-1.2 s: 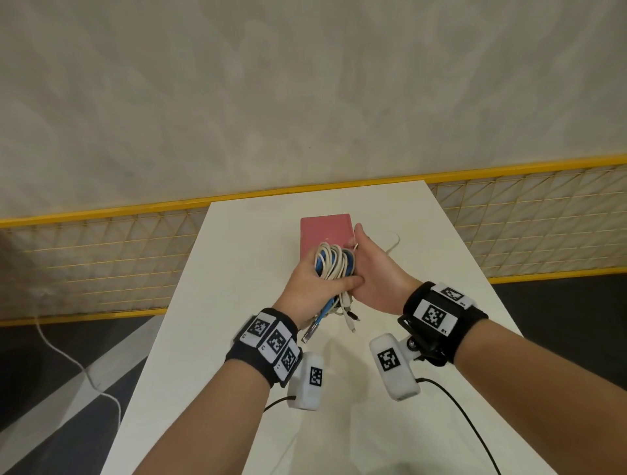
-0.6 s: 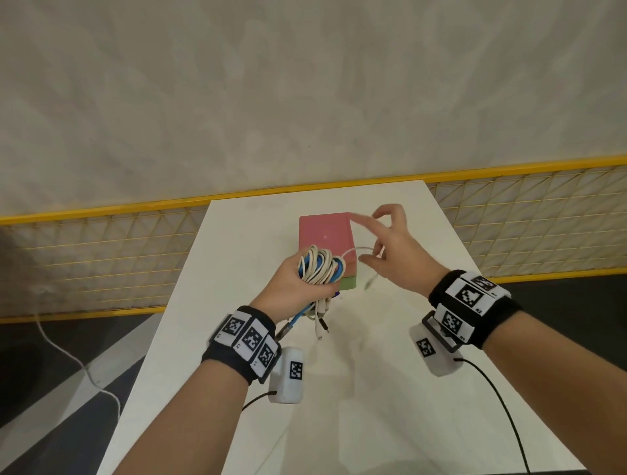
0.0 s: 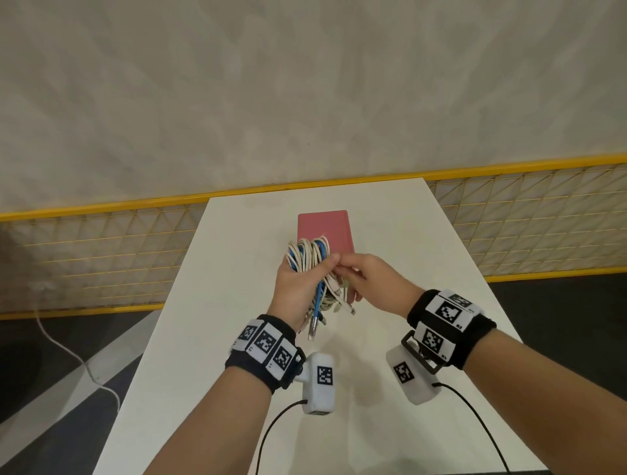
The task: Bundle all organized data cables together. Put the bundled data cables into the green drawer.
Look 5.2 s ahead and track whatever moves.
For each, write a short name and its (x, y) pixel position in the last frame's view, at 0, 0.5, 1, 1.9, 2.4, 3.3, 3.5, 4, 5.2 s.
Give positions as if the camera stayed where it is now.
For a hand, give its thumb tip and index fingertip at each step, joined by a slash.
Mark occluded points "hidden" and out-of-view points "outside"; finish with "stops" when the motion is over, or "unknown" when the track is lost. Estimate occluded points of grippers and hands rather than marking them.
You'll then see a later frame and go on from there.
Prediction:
bundle of white and blue data cables: (312, 269) (290, 264) (307, 256) (291, 259) (338, 292) (332, 285) (329, 290) (334, 288) (328, 292)
green drawer: (337, 280) (337, 280) (337, 280) (330, 301) (332, 295) (330, 298) (330, 298) (330, 298) (324, 301)
left hand: (334, 255)/(327, 250) (308, 259)/(297, 255) (317, 269)/(305, 254) (304, 263)/(298, 255) (334, 302)/(328, 292) (334, 294)/(317, 280) (334, 305)/(315, 279) (333, 303)/(317, 278) (316, 318)/(318, 306)
right hand: (338, 266)/(324, 273) (360, 291)/(343, 272) (344, 285)/(366, 266) (349, 314)/(362, 306) (352, 313)/(350, 266) (350, 317)/(340, 279) (345, 311)/(339, 276) (339, 311)/(335, 306) (323, 337)/(334, 307)

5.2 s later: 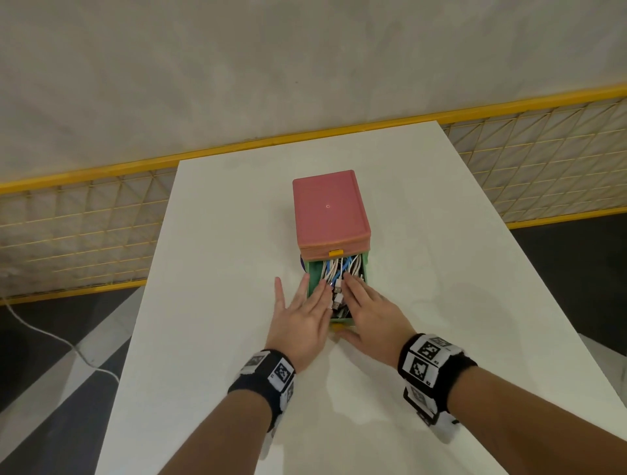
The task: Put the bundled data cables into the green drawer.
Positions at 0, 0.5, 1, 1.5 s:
bundle of white and blue data cables: (340, 278) (333, 273) (333, 269) (329, 268)
green drawer: (336, 291) (337, 283) (337, 279) (337, 273)
left hand: (328, 313)/(328, 295) (321, 282)/(321, 272) (326, 290)/(330, 276) (326, 251)/(309, 213)
right hand: (339, 335)/(348, 295) (358, 285)/(341, 258) (356, 299)/(338, 276) (351, 274)/(328, 259)

